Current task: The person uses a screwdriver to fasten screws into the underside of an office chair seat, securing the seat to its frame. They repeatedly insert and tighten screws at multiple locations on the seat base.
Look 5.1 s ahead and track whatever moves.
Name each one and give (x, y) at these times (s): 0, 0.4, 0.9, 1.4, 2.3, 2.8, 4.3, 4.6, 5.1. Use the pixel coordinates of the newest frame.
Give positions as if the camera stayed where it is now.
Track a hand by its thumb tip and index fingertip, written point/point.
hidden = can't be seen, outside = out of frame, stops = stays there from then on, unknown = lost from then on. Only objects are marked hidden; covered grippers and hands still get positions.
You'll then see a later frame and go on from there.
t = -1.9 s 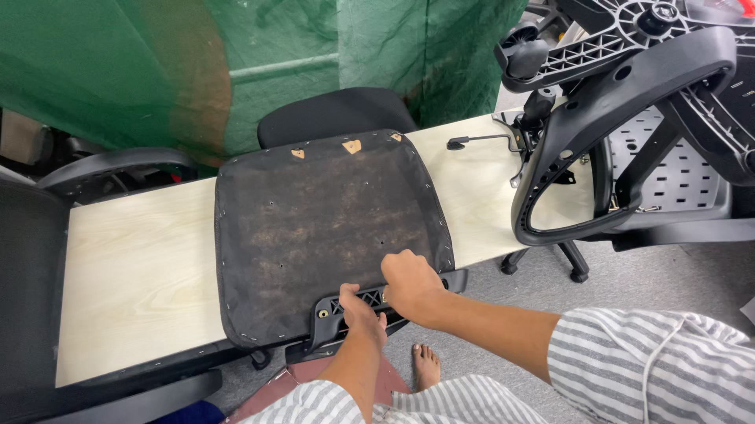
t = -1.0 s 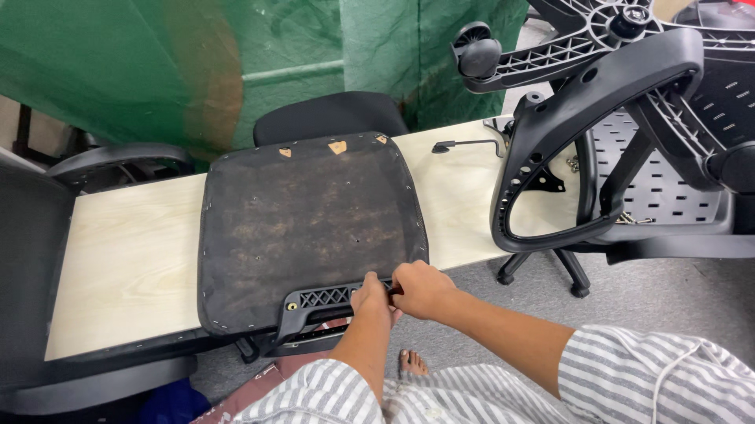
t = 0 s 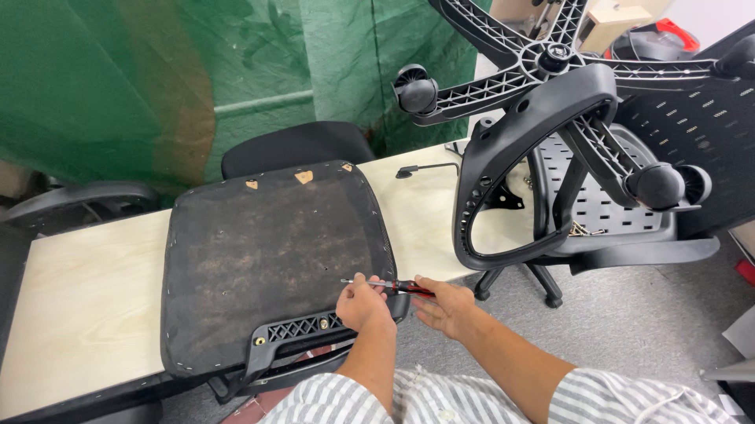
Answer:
red and black screwdriver: (394, 285) (407, 279) (440, 259) (517, 238) (580, 226) (596, 226) (594, 212) (590, 214) (598, 209)
left hand: (358, 275)/(365, 280) (368, 268)/(376, 273) (399, 248)/(411, 254) (481, 230)/(488, 235) (539, 220)/(545, 227) (571, 211)/(568, 218) (554, 200)/(545, 196) (557, 197)/(551, 197) (568, 186)/(557, 189)
right hand: (418, 279)/(422, 285) (432, 271)/(441, 274) (478, 246)/(471, 259) (550, 222)/(547, 236) (613, 213)/(607, 226) (634, 219)/(616, 232) (581, 192)/(567, 188) (580, 196)/(565, 191) (576, 184)/(568, 186)

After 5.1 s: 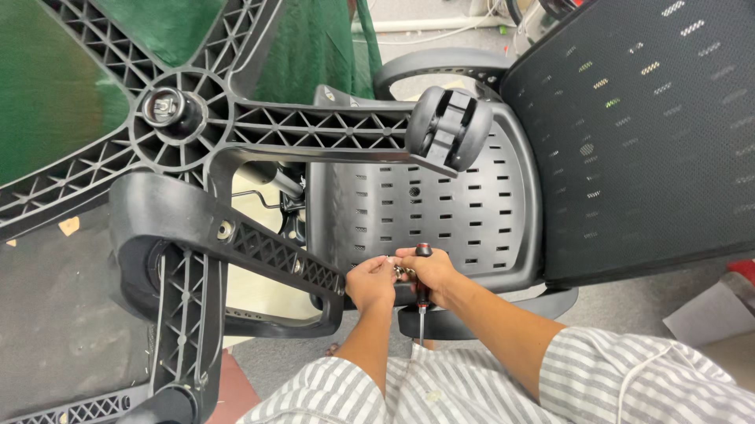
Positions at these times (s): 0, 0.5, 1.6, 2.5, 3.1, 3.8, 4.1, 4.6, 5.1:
red and black screwdriver: (422, 294) (419, 326) outside outside outside outside outside outside outside
small metal screw: (395, 263) (386, 312) outside outside outside outside outside outside outside
left hand: (391, 259)/(385, 258) (376, 308)/(381, 301) outside outside outside outside outside outside outside
right hand: (396, 261)/(398, 255) (380, 298)/(385, 297) outside outside outside outside outside outside outside

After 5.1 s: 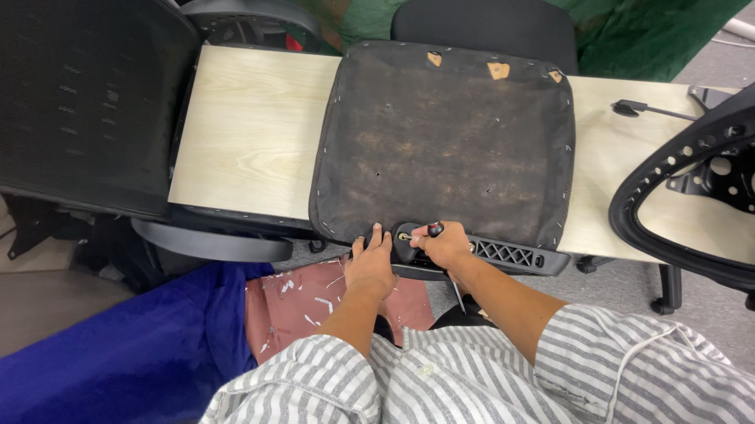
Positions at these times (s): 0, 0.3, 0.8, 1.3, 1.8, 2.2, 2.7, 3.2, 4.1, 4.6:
red and black screwdriver: (448, 271) (450, 269) (449, 269) (443, 267) (444, 269) (455, 216) (447, 220) (448, 224) (438, 227) (420, 245)
left hand: (393, 280)/(387, 233) (391, 279)/(388, 233) (393, 279)/(388, 235) (396, 267)/(388, 235) (395, 255)/(387, 230) (399, 258)/(395, 236) (404, 261)/(396, 237) (405, 263)/(396, 237) (406, 261)/(396, 241) (412, 261)/(400, 240)
right hand: (417, 242)/(415, 236) (416, 237)/(412, 233) (409, 237)/(412, 235) (402, 237)/(411, 241) (413, 227)/(414, 235) (444, 195)/(446, 221) (435, 215)/(438, 215) (436, 221)/(438, 219) (436, 234)/(444, 215) (417, 245)/(439, 232)

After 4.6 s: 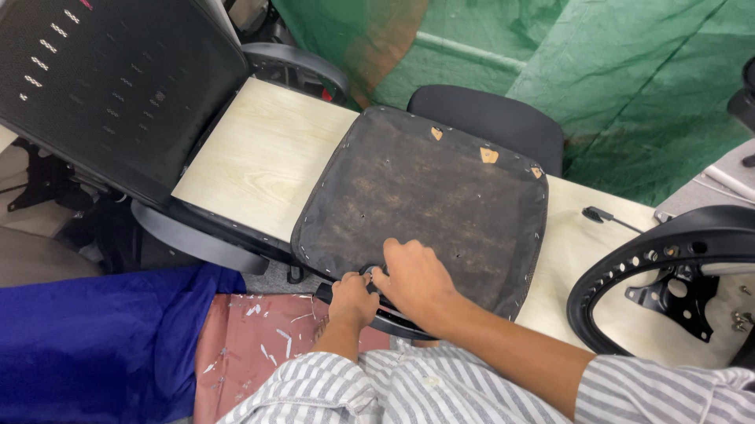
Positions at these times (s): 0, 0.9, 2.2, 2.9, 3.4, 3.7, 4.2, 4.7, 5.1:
left hand: (372, 296)/(368, 275) (358, 307)/(338, 285) (363, 298)/(359, 279) (361, 292)/(356, 267) (376, 278)/(373, 294) (361, 280)/(385, 270) (364, 268)/(370, 269) (360, 261)/(380, 267) (356, 264)/(383, 269)
right hand: (374, 272)/(397, 266) (376, 288)/(386, 271) (367, 289)/(370, 280) (384, 288)/(384, 262) (374, 279)/(389, 278) (371, 270)/(388, 272) (369, 287)/(370, 264) (374, 276)/(376, 257) (359, 272)/(381, 257)

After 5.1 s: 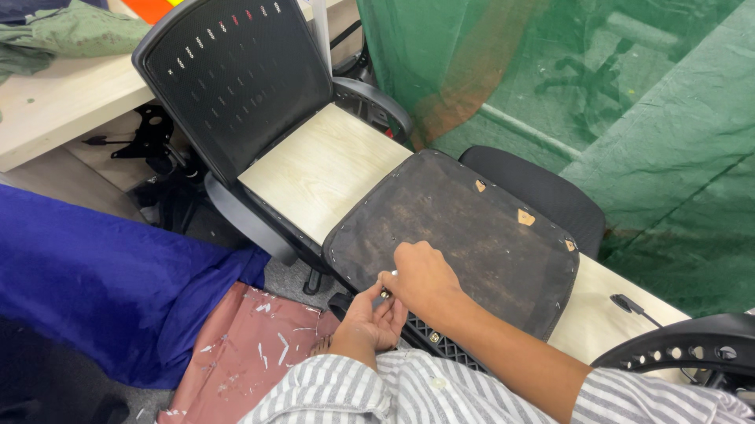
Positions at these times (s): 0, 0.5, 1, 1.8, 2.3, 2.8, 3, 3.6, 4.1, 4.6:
right hand: (384, 278)/(407, 272) (372, 264)/(405, 277) (389, 294)/(384, 275) (383, 268)/(409, 258) (377, 266)/(409, 270) (398, 284)/(392, 268) (390, 281)/(404, 269) (384, 270)/(413, 271) (397, 286)/(399, 269) (386, 278)/(408, 273)

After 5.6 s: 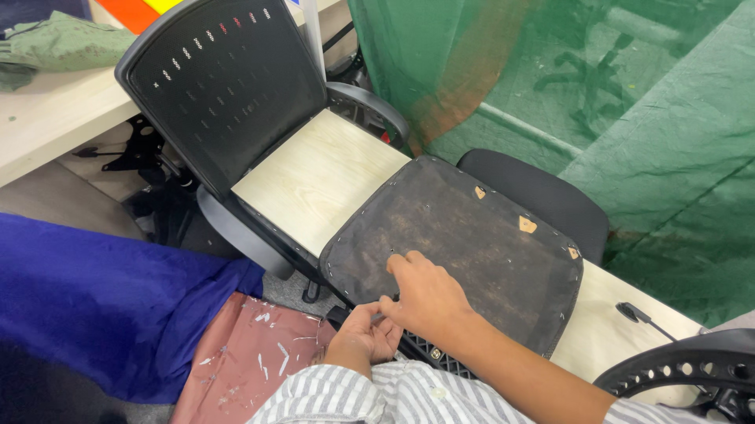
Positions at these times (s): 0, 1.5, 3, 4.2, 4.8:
right hand: (386, 300)/(393, 271) (384, 309)/(405, 282) (384, 289)/(415, 289) (393, 319)/(395, 306) (368, 292)/(405, 296)

